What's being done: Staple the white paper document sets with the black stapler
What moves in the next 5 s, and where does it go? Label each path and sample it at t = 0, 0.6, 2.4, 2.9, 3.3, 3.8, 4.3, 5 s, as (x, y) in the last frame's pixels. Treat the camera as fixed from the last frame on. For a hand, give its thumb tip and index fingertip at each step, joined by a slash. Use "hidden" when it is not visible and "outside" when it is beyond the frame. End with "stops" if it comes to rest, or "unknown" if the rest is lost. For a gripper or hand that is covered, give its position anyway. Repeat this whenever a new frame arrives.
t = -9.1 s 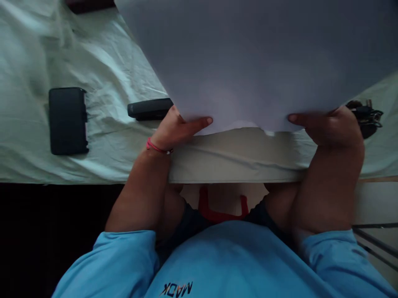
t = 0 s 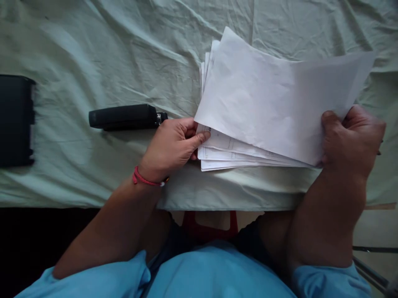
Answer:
stack of white paper documents: (274, 108) (278, 103) (228, 55) (276, 140) (297, 97) (259, 60) (264, 66) (253, 64)
left hand: (214, 134)/(208, 142) (215, 143)/(213, 134) unknown

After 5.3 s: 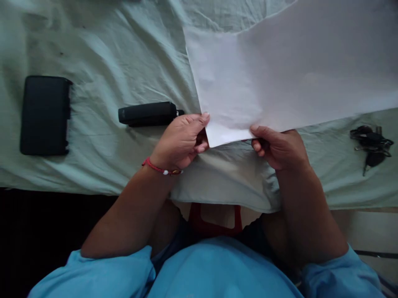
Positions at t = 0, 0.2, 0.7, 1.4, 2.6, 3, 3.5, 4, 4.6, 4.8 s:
stack of white paper documents: (292, 70) (294, 66) (286, 78) (285, 77) (298, 74) (300, 69) (301, 71) (295, 71) (292, 79) (259, 98)
black stapler: (150, 114) (150, 114) (150, 114) (154, 111) (187, 130) (188, 134) (176, 127) (162, 123) stops
right hand: (246, 127)/(255, 136) (247, 127)/(254, 136) (246, 133)/(253, 141) (253, 134)/(259, 142) (243, 125)/(245, 138) (244, 125)/(245, 135) (248, 124)/(251, 132) (252, 121)/(258, 135) (254, 131)/(257, 142) (287, 115)/(286, 114)

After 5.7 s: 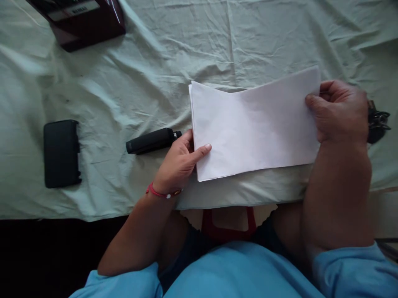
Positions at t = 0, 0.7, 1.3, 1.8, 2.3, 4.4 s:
stack of white paper documents: (256, 128) (252, 121) (258, 118) (258, 115) (257, 116) (255, 89)
left hand: (218, 142)/(213, 135) (218, 147)/(210, 136) (216, 154)/(206, 140) (214, 143)/(206, 143) (208, 140)/(200, 159) (189, 129)/(193, 123)
right hand: (304, 100)/(301, 92) (303, 98)/(301, 93) (309, 97)/(307, 87) (309, 97)/(304, 87) (306, 90)/(302, 87) (366, 66)/(365, 48)

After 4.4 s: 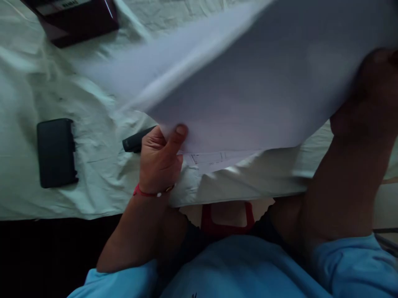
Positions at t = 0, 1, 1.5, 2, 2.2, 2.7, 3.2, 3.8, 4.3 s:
stack of white paper documents: (255, 83) (224, 74) (210, 71) (264, 75) (212, 67) (234, 67) (246, 80) (247, 88) (244, 94)

